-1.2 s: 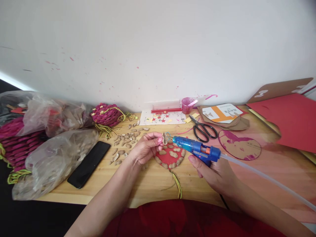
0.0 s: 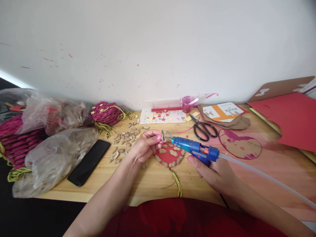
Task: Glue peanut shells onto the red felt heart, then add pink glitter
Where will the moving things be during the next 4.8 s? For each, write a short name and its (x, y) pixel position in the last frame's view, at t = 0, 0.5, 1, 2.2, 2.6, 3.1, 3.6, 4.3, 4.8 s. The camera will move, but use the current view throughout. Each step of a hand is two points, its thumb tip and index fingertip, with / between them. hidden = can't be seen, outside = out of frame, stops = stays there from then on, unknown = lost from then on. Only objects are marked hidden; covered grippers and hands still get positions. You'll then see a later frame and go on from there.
blue hot glue gun: (197, 149) (197, 149) (197, 149) (194, 139) (189, 140) (188, 142) stops
left hand: (163, 138)/(160, 137) (162, 137)/(158, 137) (161, 136)/(158, 136) (163, 155)/(167, 155) (163, 158)/(166, 158) (163, 157)/(165, 159) stops
right hand: (189, 156)/(200, 168) (189, 156)/(200, 169) (188, 157)/(200, 170) (186, 147)/(186, 145) (182, 151)/(183, 150) (182, 151)/(181, 150) stops

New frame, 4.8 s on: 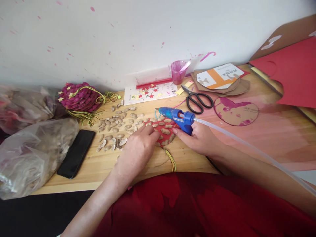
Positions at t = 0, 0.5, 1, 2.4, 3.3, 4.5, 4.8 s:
blue hot glue gun: (179, 118) (178, 118) (178, 117) (177, 118) (180, 115) (185, 111) (185, 111)
left hand: (154, 137)/(156, 141) (153, 137)/(157, 142) (150, 149)/(159, 138) (155, 149)/(163, 137) (155, 148)/(163, 139) (158, 149)/(161, 140) (157, 148)/(160, 142)
right hand: (173, 129)/(172, 126) (173, 129)/(170, 125) (173, 129)/(179, 132) (172, 130)/(174, 130) (173, 128)/(175, 125) (175, 123)/(177, 121) (174, 123)/(177, 121)

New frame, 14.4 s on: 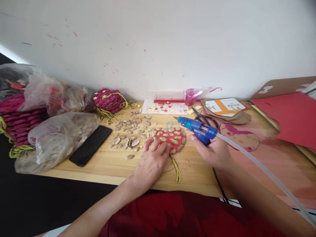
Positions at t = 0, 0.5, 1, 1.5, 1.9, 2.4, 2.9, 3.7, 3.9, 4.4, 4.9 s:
blue hot glue gun: (199, 129) (203, 124) (207, 120) (203, 121) (202, 122) (200, 123) (201, 122) (212, 119) (217, 119) (236, 138) (259, 147)
red felt heart with peanut shells: (170, 140) (170, 140) (170, 140) (170, 140) (170, 140) (170, 140) (170, 140) (171, 130) (164, 119) (170, 109) (170, 112)
left hand: (165, 154)/(171, 148) (165, 155)/(169, 150) (164, 154)/(169, 149) (163, 153)/(170, 147) (154, 160)/(162, 150) (163, 163)/(159, 141) (162, 152)/(152, 136) (172, 137)/(164, 127) (161, 126)/(156, 121) (166, 117)/(160, 114) (167, 120)/(161, 117)

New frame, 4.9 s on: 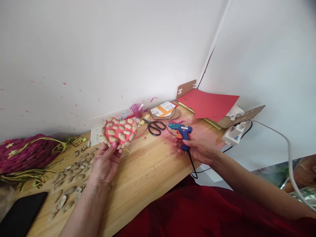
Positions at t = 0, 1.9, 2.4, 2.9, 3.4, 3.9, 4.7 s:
red felt heart with peanut shells: (120, 133) (126, 132) (125, 132) (120, 132) (130, 126) (127, 129) (154, 108)
left hand: (118, 143)/(112, 142) (113, 142)/(119, 140) (113, 144)/(118, 141) (122, 146)/(118, 139) (106, 140)/(112, 134) (130, 144)/(132, 153) (131, 150)/(128, 136)

